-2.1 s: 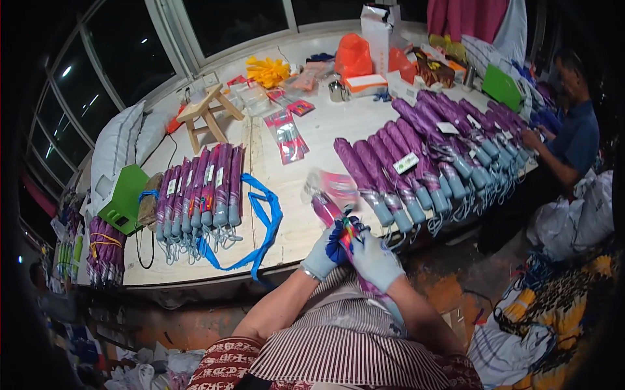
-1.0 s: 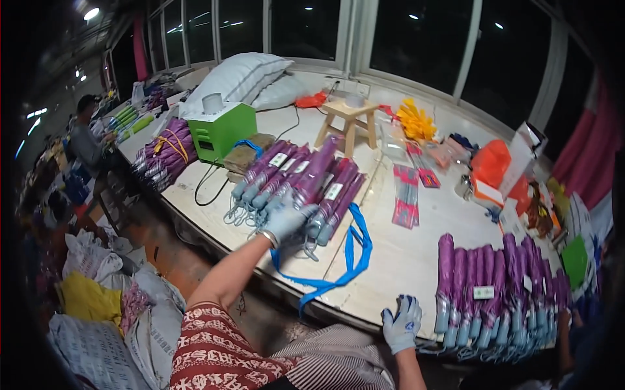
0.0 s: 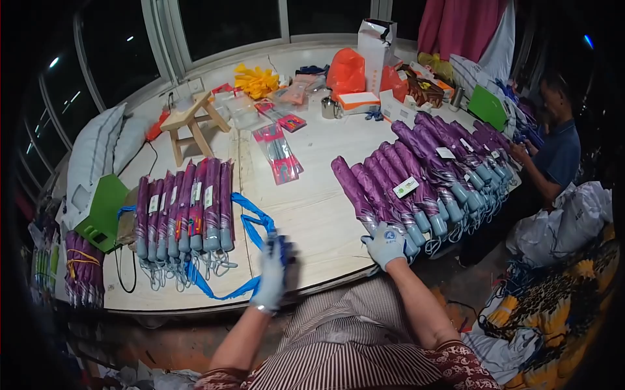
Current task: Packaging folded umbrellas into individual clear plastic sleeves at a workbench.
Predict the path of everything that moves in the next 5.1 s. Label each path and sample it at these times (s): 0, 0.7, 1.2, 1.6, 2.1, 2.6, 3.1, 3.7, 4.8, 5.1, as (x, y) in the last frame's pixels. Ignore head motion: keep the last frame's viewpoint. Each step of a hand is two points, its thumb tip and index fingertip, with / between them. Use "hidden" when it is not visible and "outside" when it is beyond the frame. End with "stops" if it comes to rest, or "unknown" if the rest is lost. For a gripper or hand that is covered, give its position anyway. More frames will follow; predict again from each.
purple folded umbrella with gray-blue handle: (355, 197) (353, 266) (340, 276) (345, 253) (348, 242) (348, 245) (369, 259) (368, 263) (354, 276) (354, 284)
clear plastic sleeve with pink print: (278, 154) (278, 154) (278, 154) (278, 154) (274, 154) (305, 202) (312, 203) (304, 216) (318, 218) (309, 214)
left hand: (273, 238)/(279, 237) (327, 224)/(330, 225) (332, 237)/(334, 239) (327, 213)/(334, 219) (273, 178)/(266, 184) (307, 233)/(304, 236) (304, 218)/(313, 220) (323, 216)/(335, 212) (330, 229)/(342, 239) (326, 224)/(341, 233)
right hand: (367, 237)/(381, 230) (382, 299)/(373, 293) (359, 267)/(356, 268) (352, 259)/(348, 264) (359, 244)/(352, 255) (360, 246)/(360, 253) (377, 261)/(372, 266) (382, 273)/(378, 272) (355, 271)/(357, 274) (359, 267)/(357, 274)

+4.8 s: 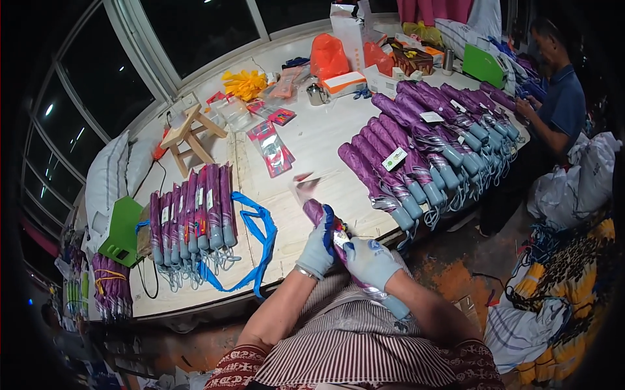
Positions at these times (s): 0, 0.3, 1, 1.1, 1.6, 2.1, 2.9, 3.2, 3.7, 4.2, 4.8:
purple folded umbrella with gray-blue handle: (352, 255) (352, 263) (303, 202) (295, 201) (301, 242) (317, 217) (322, 225) (319, 245) (330, 228) (338, 249) (334, 242)
clear plastic sleeve with pink print: (311, 202) (299, 198) (280, 180) (282, 189) (252, 216) (302, 199) (304, 207) (279, 213) (317, 212) (317, 233) (297, 223)
left hand: (322, 211)/(337, 220) (316, 206)/(334, 214) (316, 211)/(323, 206) (333, 222)/(336, 214) (210, 199)/(216, 189) (336, 239)/(344, 217) (302, 207)/(309, 202) (252, 189)/(259, 184) (354, 246)/(359, 235) (298, 215)/(311, 208) (309, 231)/(327, 219)
right hand: (349, 250)/(355, 253) (353, 246)/(355, 253) (346, 266)/(352, 265) (345, 257)/(349, 251) (362, 290)/(376, 280) (355, 274)/(356, 270) (361, 284)/(366, 279) (369, 302)/(374, 296) (373, 290)/(373, 286) (368, 293)/(375, 279) (396, 281)/(394, 280)

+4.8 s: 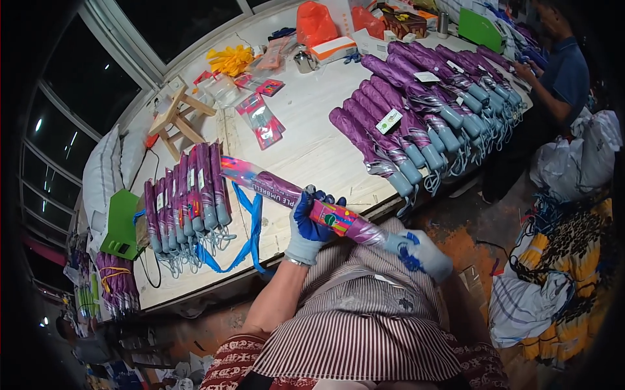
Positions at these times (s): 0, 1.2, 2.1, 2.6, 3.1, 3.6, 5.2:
purple folded umbrella with gray-blue handle: (327, 213) (330, 203) (347, 216) (336, 211) (346, 199) (318, 167) (334, 167)
clear plastic sleeve with pink print: (286, 195) (285, 196) (297, 214) (277, 197) (236, 195) (266, 192) (267, 172)
left hand: (301, 203)/(319, 189) (303, 188)/(317, 187) (328, 205)/(343, 203) (281, 183)/(295, 185) (230, 189)/(233, 184) (258, 183)/(262, 185) (275, 172)/(279, 174)
right hand: (396, 252)/(394, 251) (370, 242)/(366, 219) (377, 228)/(376, 223) (387, 232)/(404, 218) (382, 246)/(391, 237) (326, 277)/(314, 248) (373, 214)/(382, 213)

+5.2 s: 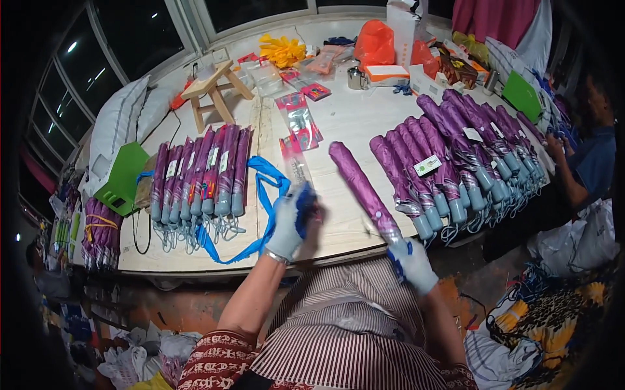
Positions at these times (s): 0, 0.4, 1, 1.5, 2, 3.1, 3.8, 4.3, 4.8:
purple folded umbrella with gray-blue handle: (366, 195) (351, 240) (363, 251) (362, 260) (368, 256) (390, 264) (389, 266) (387, 268) (366, 249)
clear plastic sleeve with pink print: (300, 180) (295, 183) (295, 183) (295, 183) (300, 181) (309, 176) (310, 167) (358, 163) (337, 186)
left hand: (306, 183)/(309, 186) (321, 194)/(327, 195) (356, 195)/(356, 202) (348, 213)/(356, 223) (298, 185)/(291, 199) (312, 192)/(322, 187) (341, 198)/(340, 187) (370, 230)/(381, 224) (341, 214)/(363, 207)
right hand: (390, 250)/(396, 251) (387, 305)/(386, 296) (378, 257)/(377, 250) (371, 262)/(367, 263) (383, 261)/(377, 263) (401, 271)/(389, 273) (399, 274)/(388, 275) (388, 269)/(377, 274) (369, 249)/(375, 248)

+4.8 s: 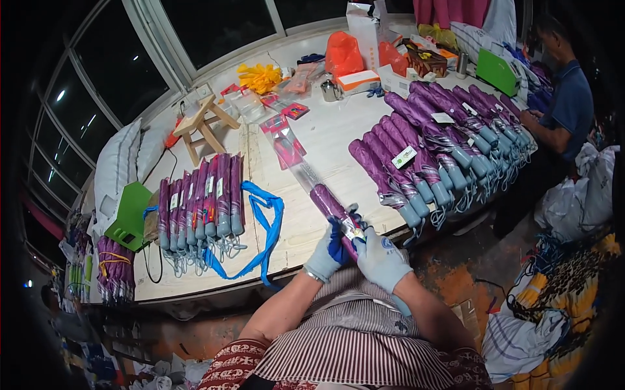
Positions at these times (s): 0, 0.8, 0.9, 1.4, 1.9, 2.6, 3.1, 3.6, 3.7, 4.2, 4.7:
purple folded umbrella with gray-blue handle: (355, 242) (321, 221) (319, 221) (310, 192) (181, 208) (173, 207) (352, 201) (352, 238) (351, 244) (335, 244) (362, 220)
purple folded umbrella with gray-blue handle: (384, 182) (384, 182) (384, 182) (384, 182) (384, 182) (376, 172) (387, 178) stops
clear plastic sleeve with pink print: (314, 187) (277, 180) (274, 177) (299, 185) (179, 205) (173, 204) stops
left hand: (327, 214)/(349, 205) (311, 206)/(325, 196) (309, 206)/(324, 195) (327, 219)/(343, 203) (191, 212)/(178, 202) (176, 219)/(167, 211) (321, 190)/(329, 198) (324, 193)/(327, 197) (325, 202)/(329, 207) (311, 204)/(317, 214) (290, 165)/(286, 171)
right hand: (359, 242)/(366, 241) (362, 270)/(374, 271) (361, 273)/(372, 273) (344, 253)/(344, 254) (380, 227)/(377, 231) (391, 211)/(405, 202) (383, 241)/(401, 228) (384, 265)/(375, 259) (374, 248)/(366, 246) (347, 239)/(349, 235) (370, 220)/(367, 226)

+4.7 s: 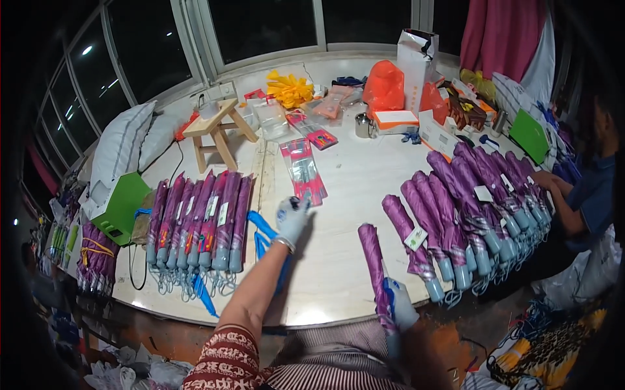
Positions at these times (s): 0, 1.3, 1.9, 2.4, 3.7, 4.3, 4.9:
purple folded umbrella with gray-blue handle: (379, 283) (376, 299) (378, 301) (368, 306) (333, 266) (333, 278) (355, 285)
clear plastic sleeve with pink print: (303, 172) (327, 245) (316, 238) (352, 247) (315, 243) (317, 245) (334, 229)
left hand: (312, 203)/(306, 208) (328, 265)/(335, 269) (333, 241)/(340, 241) (357, 276)/(367, 276) (350, 275)/(359, 266) (294, 201)/(309, 199) (351, 283)/(372, 256)
right hand: (387, 284)/(382, 290) (386, 303)/(386, 305) (387, 316)/(391, 313) (377, 310)/(366, 317) (358, 327)/(382, 314) (366, 347)/(364, 353) (375, 349)/(372, 353)

